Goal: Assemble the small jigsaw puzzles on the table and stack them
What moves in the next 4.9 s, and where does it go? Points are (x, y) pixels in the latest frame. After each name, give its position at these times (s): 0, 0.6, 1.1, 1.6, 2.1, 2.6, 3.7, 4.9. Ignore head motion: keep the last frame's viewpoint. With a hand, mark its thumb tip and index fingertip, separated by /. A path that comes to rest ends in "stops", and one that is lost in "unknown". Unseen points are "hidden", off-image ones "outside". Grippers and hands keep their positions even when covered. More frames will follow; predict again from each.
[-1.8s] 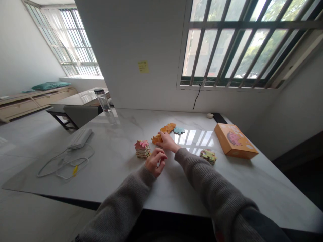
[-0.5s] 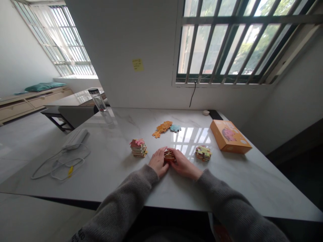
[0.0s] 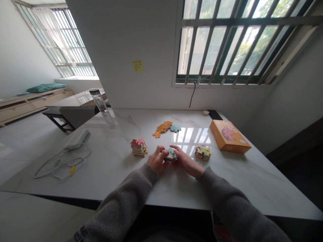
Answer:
white and teal puzzle piece: hidden hidden hidden hidden (171, 157) (169, 157) (134, 140) (138, 143)
left hand: (166, 160)/(168, 153) (169, 160)/(170, 148) (170, 159)/(170, 146) (174, 160)/(176, 149) (172, 167)/(175, 152) (171, 162)/(170, 154) (131, 145)/(132, 138) (160, 160)/(164, 156)
right hand: (174, 151)/(169, 147) (173, 158)/(170, 147) (172, 157)/(170, 146) (174, 150)/(174, 151) (174, 154)/(174, 151) (175, 162)/(175, 158) (177, 154)/(173, 152) (175, 162)/(173, 155)

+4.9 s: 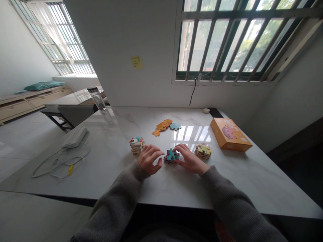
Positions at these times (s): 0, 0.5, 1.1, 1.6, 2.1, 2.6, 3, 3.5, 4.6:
white and teal puzzle piece: (137, 141) (137, 141) (137, 141) (138, 141) (141, 156) (144, 167) hidden hidden hidden
teal and purple puzzle piece: (172, 155) (173, 154) (171, 156) (171, 156) (171, 156) (170, 155) (171, 154) (185, 145) (204, 147)
left hand: (159, 158)/(164, 155) (168, 161)/(171, 155) (142, 147)/(146, 144) (134, 146)/(137, 142) (136, 165)/(139, 162) (138, 171)/(142, 167) (163, 163)/(165, 153) (167, 160)/(170, 154) (171, 160)/(168, 157)
right hand: (175, 160)/(172, 154) (174, 160)/(172, 153) (175, 160)/(172, 156) (174, 160)/(171, 155) (175, 160)/(172, 155) (174, 161)/(172, 158) (175, 159)/(172, 151) (188, 151)/(186, 148) (177, 158)/(174, 152)

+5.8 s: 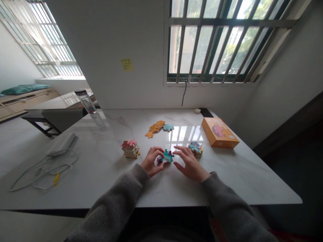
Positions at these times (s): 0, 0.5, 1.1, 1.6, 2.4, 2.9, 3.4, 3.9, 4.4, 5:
turquoise puzzle piece: (168, 156) (188, 144) (194, 144) (194, 144) hidden hidden hidden hidden hidden hidden
teal and pink puzzle piece: hidden (166, 158) (165, 158) (167, 157) (195, 145) (194, 145) hidden hidden hidden hidden
pink and lilac puzzle piece: hidden hidden hidden hidden (167, 158) (167, 158) (195, 143) stops
left hand: (163, 162)/(163, 159) (163, 163)/(166, 155) (163, 162)/(165, 157) (163, 163)/(164, 152) (163, 164)/(162, 159) (164, 165)/(161, 161) (160, 163)/(162, 159) (161, 163)/(163, 160) (162, 164)/(161, 162) (163, 169)/(166, 163)
right hand: (176, 161)/(174, 154) (188, 149)/(188, 145) (182, 154)/(180, 148) (173, 162)/(171, 156) (195, 148)/(196, 145) (173, 165)/(170, 159) (195, 145)/(198, 141) (193, 147)/(196, 144) (172, 164)/(169, 156) (169, 169)/(166, 157)

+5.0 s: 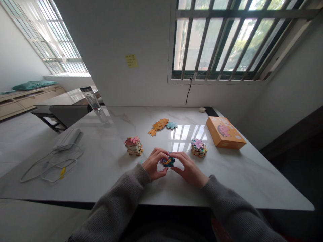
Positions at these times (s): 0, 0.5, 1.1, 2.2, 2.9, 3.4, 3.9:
teal puzzle piece with yellow stripe: (168, 161) (138, 165) (140, 167) hidden hidden hidden hidden
blue patterned puzzle piece: hidden (167, 156) (166, 156) (141, 163) (139, 167) (136, 166) hidden
dark blue puzzle piece: hidden hidden hidden (166, 157) (166, 158) (161, 169) (141, 166)
left hand: (166, 167)/(169, 161) (132, 170)/(133, 166) (135, 168)/(137, 165) (137, 168)/(142, 160) (136, 172)/(140, 163) (153, 176)/(158, 170) (132, 171)/(137, 167)
right hand: (172, 167)/(170, 155) (175, 164)/(172, 153) (174, 163)/(169, 159) (173, 163)/(169, 158) (170, 163)/(167, 156) (166, 174)/(162, 166) (172, 163)/(166, 158)

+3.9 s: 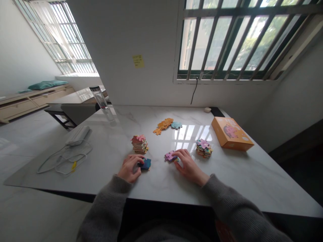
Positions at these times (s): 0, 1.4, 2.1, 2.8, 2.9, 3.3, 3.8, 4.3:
pink puzzle piece: (171, 156) (174, 153) (174, 149) (144, 161) (144, 162) (147, 163) hidden hidden
purple puzzle piece: hidden hidden (175, 156) (172, 154) (172, 154) (172, 155) (163, 158) (146, 163)
left hand: (137, 168)/(142, 164) (169, 158)/(172, 155) (169, 154)/(172, 151) (138, 166)/(141, 164) (137, 167)/(142, 166) (150, 165)/(153, 162) (158, 162)/(162, 159) (140, 168)/(145, 165)
right hand: (177, 162)/(171, 157) (177, 159)/(174, 152) (177, 158)/(178, 141) (178, 159)/(175, 153) (179, 158)/(175, 152) (177, 160)/(173, 152) (176, 162)/(174, 152) (178, 158)/(175, 155)

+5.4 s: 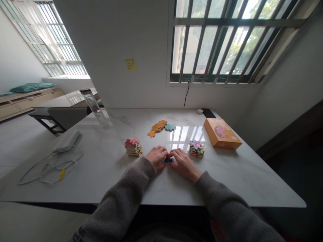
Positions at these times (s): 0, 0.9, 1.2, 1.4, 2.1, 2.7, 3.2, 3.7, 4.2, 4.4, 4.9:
green and blue puzzle piece: (168, 159) (135, 168) (135, 166) (135, 164) (135, 164) (135, 164) (135, 164) (135, 164) (135, 164) (135, 164) hidden
yellow and teal puzzle piece: hidden (169, 158) (169, 158) (169, 159) (167, 161) (165, 162) (168, 162) (169, 161) (171, 159) (172, 159) (140, 164)
left hand: (164, 163)/(168, 157) (133, 172)/(140, 168) (151, 168)/(154, 165) (163, 165)/(165, 159) (167, 161)/(168, 159) (160, 163)/(165, 157) (165, 167)/(165, 161) (164, 164)/(169, 156) (167, 164)/(168, 158) (167, 165)/(169, 159) (134, 168)/(138, 165)
right hand: (171, 162)/(168, 158) (172, 160)/(168, 157) (171, 161)/(169, 154) (171, 162)/(169, 153) (174, 155)/(171, 151) (173, 158)/(171, 156) (172, 165)/(175, 159) (175, 158)/(173, 159) (174, 155)/(176, 162) (174, 155)/(177, 162) (173, 159)/(169, 156)

